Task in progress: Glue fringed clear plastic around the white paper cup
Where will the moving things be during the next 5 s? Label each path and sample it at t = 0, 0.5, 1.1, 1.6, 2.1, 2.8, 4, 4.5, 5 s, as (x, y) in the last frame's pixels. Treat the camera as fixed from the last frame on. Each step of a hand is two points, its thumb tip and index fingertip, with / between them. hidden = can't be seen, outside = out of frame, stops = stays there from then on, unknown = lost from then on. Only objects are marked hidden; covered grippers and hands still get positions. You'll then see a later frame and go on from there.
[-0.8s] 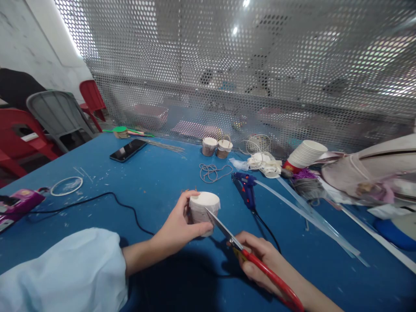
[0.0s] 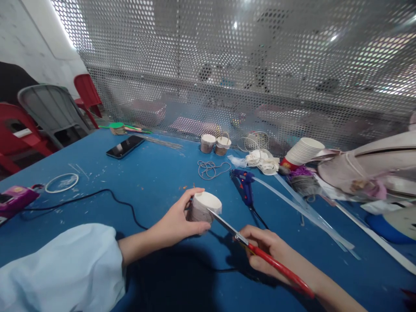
red-handled scissors: (254, 249) (256, 250) (257, 251) (257, 249) (260, 251) (261, 252) (262, 256) (259, 254) (257, 253)
left hand: (209, 226)/(203, 193) (208, 230)/(207, 195) (206, 228)/(208, 193) (205, 227)/(208, 192) (205, 228)/(211, 194) (202, 228)/(214, 195) stops
right hand: (248, 261)/(244, 254) (247, 264)/(245, 254) (250, 265)/(248, 255) (248, 262)/(247, 255) (253, 266)/(250, 255) (255, 270)/(250, 257) (253, 272)/(252, 263) (257, 269)/(248, 261) (255, 267)/(246, 258)

